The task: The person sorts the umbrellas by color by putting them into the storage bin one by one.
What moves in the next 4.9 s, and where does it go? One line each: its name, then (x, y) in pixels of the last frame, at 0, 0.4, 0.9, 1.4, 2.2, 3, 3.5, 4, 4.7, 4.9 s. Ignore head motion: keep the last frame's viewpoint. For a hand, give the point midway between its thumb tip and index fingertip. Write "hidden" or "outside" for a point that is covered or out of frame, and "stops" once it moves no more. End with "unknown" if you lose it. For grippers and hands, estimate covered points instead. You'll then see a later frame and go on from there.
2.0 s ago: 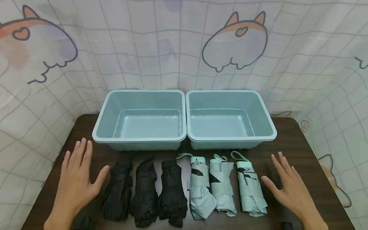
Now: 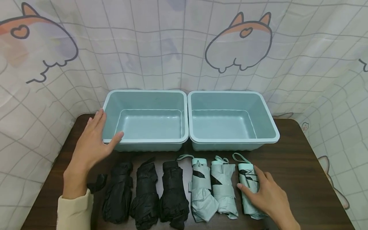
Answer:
mint green folded umbrella: (252, 190) (252, 190) (252, 190) (252, 190) (252, 190) (256, 187) (259, 187) (263, 190) (272, 162) (271, 148)
right hand: (243, 172) (244, 175) (244, 175) (243, 175) (245, 176) (252, 174) (253, 174) (256, 177) (264, 154) (263, 143)

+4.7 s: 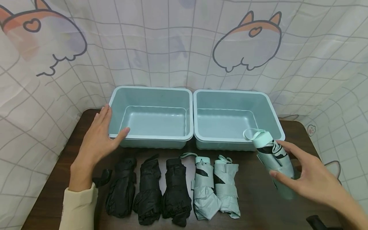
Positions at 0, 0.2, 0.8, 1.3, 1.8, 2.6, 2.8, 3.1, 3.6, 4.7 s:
mint green folded umbrella: (277, 164) (276, 149) (264, 114) (248, 106) (241, 105) (232, 122) stops
right hand: (268, 155) (268, 144) (260, 118) (244, 109) (238, 108) (241, 107) (244, 108) (245, 111) (250, 125) (228, 167)

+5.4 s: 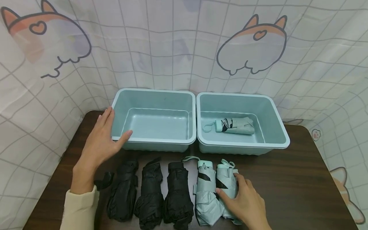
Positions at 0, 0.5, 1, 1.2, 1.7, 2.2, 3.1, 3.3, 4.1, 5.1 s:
mint green folded umbrella: (228, 193) (228, 193) (228, 192) (227, 193) (232, 193) (241, 192) (261, 159) (263, 148) (261, 136) (251, 120)
right hand: (223, 178) (224, 179) (225, 180) (224, 180) (229, 181) (235, 180) (257, 156) (259, 148) (258, 137) (252, 121)

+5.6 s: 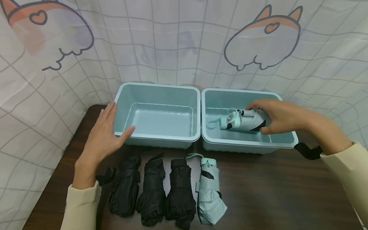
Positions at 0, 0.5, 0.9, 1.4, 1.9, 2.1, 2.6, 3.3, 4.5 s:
mint green folded umbrella: (248, 119) (248, 137) stops
right hand: (250, 120) (248, 117) (247, 120) (252, 121) (255, 125) (254, 127) (252, 132) (236, 155) (209, 168)

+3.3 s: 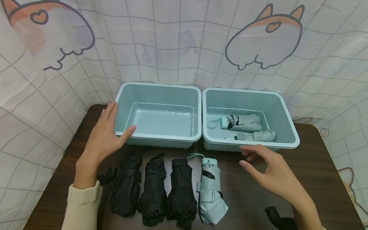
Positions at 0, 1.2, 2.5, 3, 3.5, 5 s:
mint green folded umbrella: (211, 191) (211, 191) (211, 191) (213, 193) (218, 192) (242, 158)
right hand: (238, 155) (210, 168) (207, 169) (209, 170) (211, 167) (236, 133)

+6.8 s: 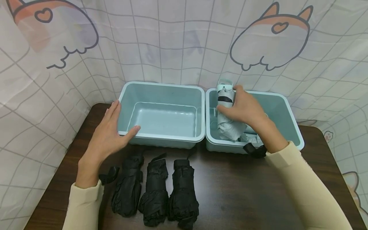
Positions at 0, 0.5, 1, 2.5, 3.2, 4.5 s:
mint green folded umbrella: (228, 113) (215, 123) stops
right hand: (224, 98) (227, 98) (242, 101) (281, 121) (280, 124) (280, 125)

